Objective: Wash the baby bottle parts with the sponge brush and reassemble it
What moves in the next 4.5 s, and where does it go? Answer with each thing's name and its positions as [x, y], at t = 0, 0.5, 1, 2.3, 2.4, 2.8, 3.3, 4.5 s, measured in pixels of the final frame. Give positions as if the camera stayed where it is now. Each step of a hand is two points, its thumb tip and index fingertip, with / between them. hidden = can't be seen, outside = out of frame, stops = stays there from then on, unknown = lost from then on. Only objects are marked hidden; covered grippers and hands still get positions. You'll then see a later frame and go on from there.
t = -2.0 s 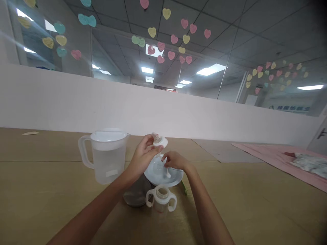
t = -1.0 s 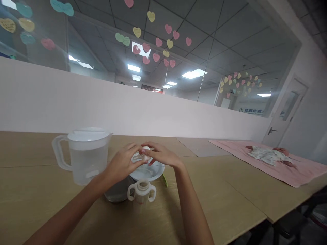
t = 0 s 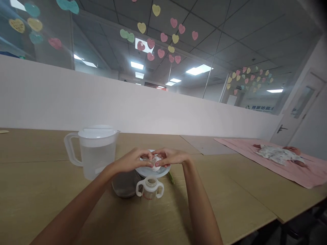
clear plastic pitcher: [98, 152] [98, 152] [98, 152] [98, 154] [100, 151] [107, 146] [122, 141] [123, 140]
white screw collar ring: [156, 162] [159, 162] [156, 173] [153, 173] stops
left hand: [155, 164]/[149, 165] [148, 168]/[148, 167] [112, 128]/[106, 120] [105, 142]/[81, 125] [106, 141]/[85, 125] [118, 141]/[101, 123] [136, 156]/[133, 128] [137, 156]/[142, 134]
right hand: [155, 168]/[147, 160] [158, 168]/[156, 161] [153, 174]/[159, 173] [184, 164]/[182, 168] [183, 164]/[181, 168] [182, 164]/[181, 169] stops

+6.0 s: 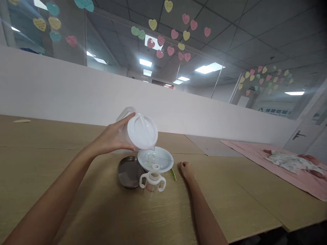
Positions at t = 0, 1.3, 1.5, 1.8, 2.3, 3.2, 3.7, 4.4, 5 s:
clear plastic pitcher: [137, 130] hidden hidden [140, 140] [128, 139] [112, 138] stops
thin wire straw brush: [163, 159] [163, 159] [163, 159] [163, 159] [163, 159] [163, 159] [165, 158] [170, 155] [167, 155]
right hand: [181, 162]/[181, 167] [181, 162]/[181, 167] [181, 162]/[181, 167] [181, 162]/[181, 167] [181, 163]/[181, 167] [173, 155]/[174, 164] [166, 156]/[172, 162] [179, 152]/[183, 156] [181, 153]/[181, 153]

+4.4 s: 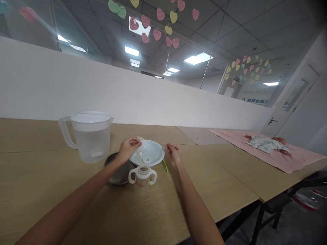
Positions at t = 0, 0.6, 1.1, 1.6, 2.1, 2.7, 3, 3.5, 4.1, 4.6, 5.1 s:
yellow sponge brush with green handle: [165, 165] [165, 165] [165, 165] [170, 129] [147, 136] [150, 141] [159, 138] [154, 141] stops
bottle straw with white weight and disc: [139, 146] [138, 141] [134, 135] [141, 140] [137, 127] [140, 129] [128, 135] [129, 149] [119, 153] [114, 161] [114, 162]
thin wire straw brush: [159, 148] [157, 148] [154, 154] stops
left hand: [143, 143]/[140, 143] [141, 138]/[140, 136] [135, 129]/[136, 131] [143, 135]/[144, 135] [138, 127]/[140, 126] [139, 126]/[142, 126] [136, 131]/[134, 130] [142, 141]/[141, 141] [124, 150]/[125, 152] [114, 159]/[118, 160] [113, 159]/[118, 162]
right hand: [169, 144]/[173, 148] [171, 145]/[171, 146] [164, 159]/[166, 160] [174, 143]/[172, 142] [159, 148]/[156, 145] [163, 150]/[161, 149] [169, 148]/[167, 148] [166, 151]/[163, 150] stops

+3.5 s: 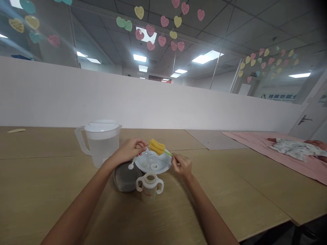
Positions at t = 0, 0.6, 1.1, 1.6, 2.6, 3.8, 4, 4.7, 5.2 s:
yellow sponge brush with green handle: [160, 148] [160, 150] [159, 150] [159, 150] [158, 151] [159, 150] [159, 150] [161, 149] [157, 155]
bottle straw with white weight and disc: [135, 159] [126, 161] [122, 168] [122, 169] [128, 173] hidden hidden [132, 174] [132, 174]
left hand: [148, 149]/[148, 148] [131, 157]/[132, 160] [122, 166]/[126, 167] [122, 166]/[127, 169] [127, 169]/[132, 173] [151, 163]/[150, 165] unknown

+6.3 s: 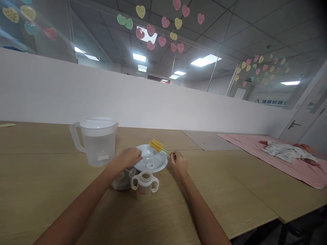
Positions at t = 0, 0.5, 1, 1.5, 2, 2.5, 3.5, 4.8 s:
yellow sponge brush with green handle: [159, 147] [160, 149] [160, 152] [156, 154] [156, 155] [157, 151] stops
clear bottle cap: [146, 159] [146, 159] [146, 159] [145, 158] [144, 158] [145, 147] [144, 144] [120, 174]
left hand: [141, 158]/[139, 160] [148, 165]/[151, 158] [147, 165]/[147, 157] [147, 161]/[147, 156] [143, 162]/[142, 162] [142, 151]/[143, 146] [144, 149]/[147, 139] unknown

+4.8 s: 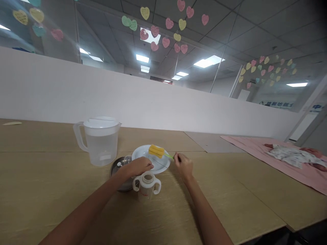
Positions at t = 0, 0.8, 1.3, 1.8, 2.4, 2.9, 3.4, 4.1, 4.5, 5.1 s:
yellow sponge brush with green handle: [160, 152] [163, 154] [163, 150] [161, 154] [160, 154] [159, 154] [160, 154] [172, 137] [166, 140] [159, 149]
baby bottle with white handles: [147, 185] [147, 185] [147, 185] [147, 185] [147, 185] [150, 191] [147, 186] [156, 168] [147, 142] [140, 145]
white screw collar ring: hidden [156, 147] [138, 142] [120, 167] [121, 176] hidden hidden [122, 176] stops
right hand: [177, 154]/[176, 160] [178, 154]/[177, 160] [180, 154]/[179, 161] [178, 155]/[178, 161] [177, 155]/[177, 161] [177, 155]/[176, 160] [177, 155]/[176, 160] [182, 155]/[180, 150] [183, 154]/[179, 147] [179, 158]/[172, 152]

